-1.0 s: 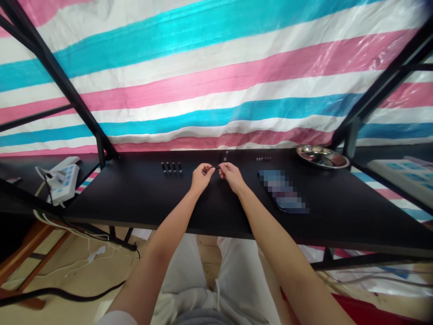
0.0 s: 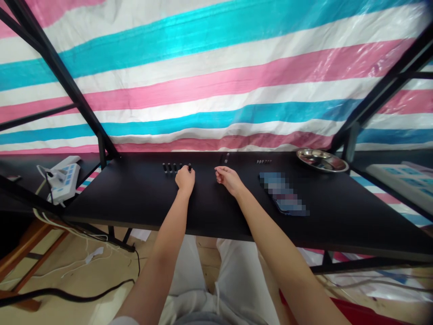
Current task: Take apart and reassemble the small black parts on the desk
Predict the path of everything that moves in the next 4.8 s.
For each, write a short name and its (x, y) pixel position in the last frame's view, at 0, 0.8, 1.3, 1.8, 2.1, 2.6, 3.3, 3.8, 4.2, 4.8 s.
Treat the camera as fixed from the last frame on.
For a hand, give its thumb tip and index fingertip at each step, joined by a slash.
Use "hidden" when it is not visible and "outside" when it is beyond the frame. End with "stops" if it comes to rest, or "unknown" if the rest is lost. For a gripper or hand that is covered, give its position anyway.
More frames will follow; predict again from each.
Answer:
small black cap: (222, 160) (222, 160) (222, 160) (222, 160) hidden hidden hidden hidden hidden (202, 177)
left hand: (192, 170)/(191, 170) (189, 173)/(187, 174) (190, 173)/(187, 174) (210, 178)/(207, 181) (215, 178)/(214, 176) (217, 168)/(219, 153) (218, 164)/(220, 161) (222, 164)/(219, 155) (220, 162)/(220, 163) (206, 177)/(206, 173)
right hand: (215, 169)/(216, 170) (220, 167)/(222, 169) (229, 170)/(229, 169) (222, 170)/(224, 164) (220, 168)/(222, 162) (219, 167)/(221, 161) (221, 168)/(217, 165) (230, 162)/(227, 162) (232, 160)/(232, 161) (232, 159)/(235, 161)

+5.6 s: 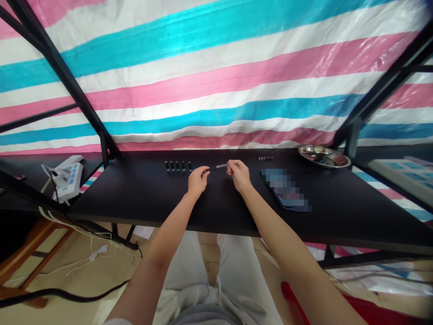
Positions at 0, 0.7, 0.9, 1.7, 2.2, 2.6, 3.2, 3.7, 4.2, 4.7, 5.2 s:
small black cap: (206, 172) (209, 170) (210, 169) (209, 169) (204, 171) (197, 169) (200, 165) (194, 172) stops
small silver-grey insert: (222, 166) (222, 166) (220, 167) (214, 170) hidden hidden hidden hidden (197, 171) stops
left hand: (208, 172)/(209, 168) (210, 172)/(211, 169) (209, 171)/(211, 169) (212, 172)/(212, 168) (206, 173)/(205, 173) (199, 170)/(197, 172) (199, 170)/(198, 171) (201, 176)/(199, 177) (205, 180)/(203, 181) (194, 175)/(192, 171) (189, 174)/(189, 174)
right hand: (229, 160)/(230, 165) (227, 161)/(229, 165) (226, 162)/(227, 165) (215, 169)/(216, 174) (214, 173)/(210, 170) (218, 174)/(214, 173) (217, 174)/(214, 174) (220, 175)/(216, 176) stops

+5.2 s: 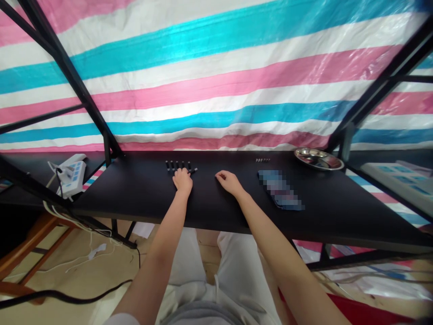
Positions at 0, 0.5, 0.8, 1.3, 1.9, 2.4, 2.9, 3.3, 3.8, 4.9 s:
small black cap: (192, 172) (207, 173) (209, 173) (207, 173) (206, 175) (200, 175) (207, 175) (209, 179) (228, 165) (225, 159)
small silver-grey insert: (196, 170) (216, 172) (217, 173) (217, 172) (217, 175) (211, 175) (214, 176) hidden hidden (228, 157)
left hand: (188, 173)/(188, 173) (207, 174)/(207, 174) (208, 174)/(209, 174) (207, 173)/(208, 176) (205, 170)/(206, 180) (200, 168)/(201, 179) (208, 172)/(203, 181) stops
right hand: (218, 176)/(216, 178) (220, 169)/(217, 167) (220, 168)/(218, 167) (219, 169)/(218, 167) (219, 171)/(218, 169) (214, 178)/(212, 177) (213, 178)/(211, 178) (211, 181)/(211, 183) (228, 164)/(230, 167) (225, 162)/(226, 162)

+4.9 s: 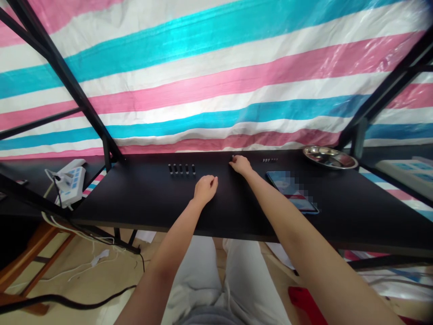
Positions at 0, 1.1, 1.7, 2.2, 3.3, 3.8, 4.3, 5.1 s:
small black cap: (194, 168) (194, 168) (192, 166) (215, 171) (210, 174) (204, 174) (218, 180) (232, 164)
small silver-grey insert: (194, 173) hidden hidden (224, 172) (223, 173) (224, 170) (222, 181) hidden
left hand: (216, 178)/(212, 187) (202, 175)/(198, 167) (198, 169)/(194, 163) (217, 173)/(217, 171) (211, 168)/(211, 181) (207, 167)/(204, 180) (218, 174)/(212, 184) (216, 175)/(212, 186)
right hand: (231, 163)/(232, 163) (237, 168)/(237, 163) (226, 176)/(222, 173) (228, 169)/(224, 170) (226, 172)/(223, 171) (224, 177)/(223, 176) (216, 185)/(219, 187) (231, 166)/(231, 167)

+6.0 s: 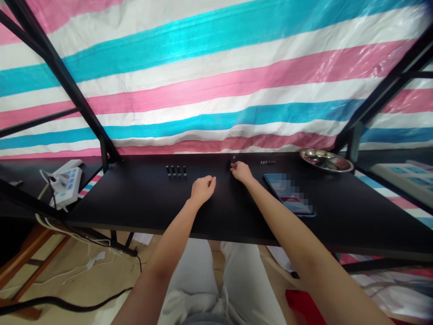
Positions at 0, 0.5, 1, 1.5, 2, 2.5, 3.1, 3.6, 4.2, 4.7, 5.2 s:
small black cap: (185, 170) (185, 170) (185, 170) (184, 169) (197, 174) (214, 175) (212, 176) (209, 178) (201, 175) (209, 173) (209, 174)
small silver-grey insert: (185, 175) (185, 175) (185, 175) (194, 174) (204, 174) (220, 176) (219, 178) (218, 180) (213, 178) (223, 174) (236, 166)
left hand: (215, 178)/(210, 189) (213, 178)/(209, 188) (206, 175)/(205, 183) (192, 173)/(184, 164) (199, 172)/(200, 172) (215, 176)/(214, 175) (214, 174)/(210, 181) (210, 172)/(205, 186) (205, 169)/(205, 175) (214, 175)/(211, 174) (214, 177)/(212, 175)
right hand: (232, 170)/(232, 169) (230, 168)/(232, 168) (232, 170)/(234, 167) (232, 173)/(233, 177) (221, 176)/(222, 180) (221, 172)/(218, 173) (221, 172)/(218, 174) (219, 173)/(217, 176) (215, 181)/(213, 180) (225, 178)/(223, 177) (233, 170)/(234, 171)

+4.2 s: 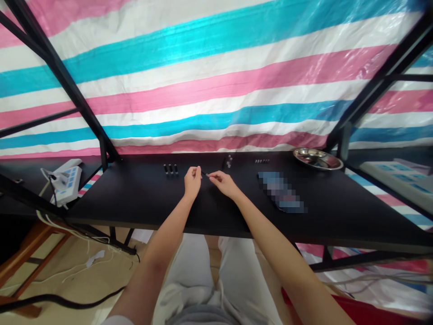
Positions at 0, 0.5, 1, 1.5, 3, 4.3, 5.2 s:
small black cap: (197, 172) (205, 171) (204, 171) (215, 173) (225, 168) (225, 168) hidden
small silver-grey insert: (208, 175) (218, 172) (231, 164) (231, 166) stops
small black cap: (176, 168) (176, 168) (176, 168) (176, 168) (175, 167) (202, 171) (193, 169)
small silver-grey insert: (177, 173) (177, 173) (177, 173) (177, 173) hidden (209, 171) (221, 171)
left hand: (200, 166)/(201, 173) (209, 173)/(207, 171) (209, 174)/(208, 173) (217, 176)/(215, 176) (183, 169)/(179, 159) (206, 171)/(203, 166) (198, 168)/(196, 167)
right hand: (210, 178)/(209, 177) (221, 175)/(218, 174) (229, 169)/(229, 170) (230, 171)/(233, 170) (226, 172)/(226, 178) (213, 174)/(210, 172) (221, 177)/(220, 175)

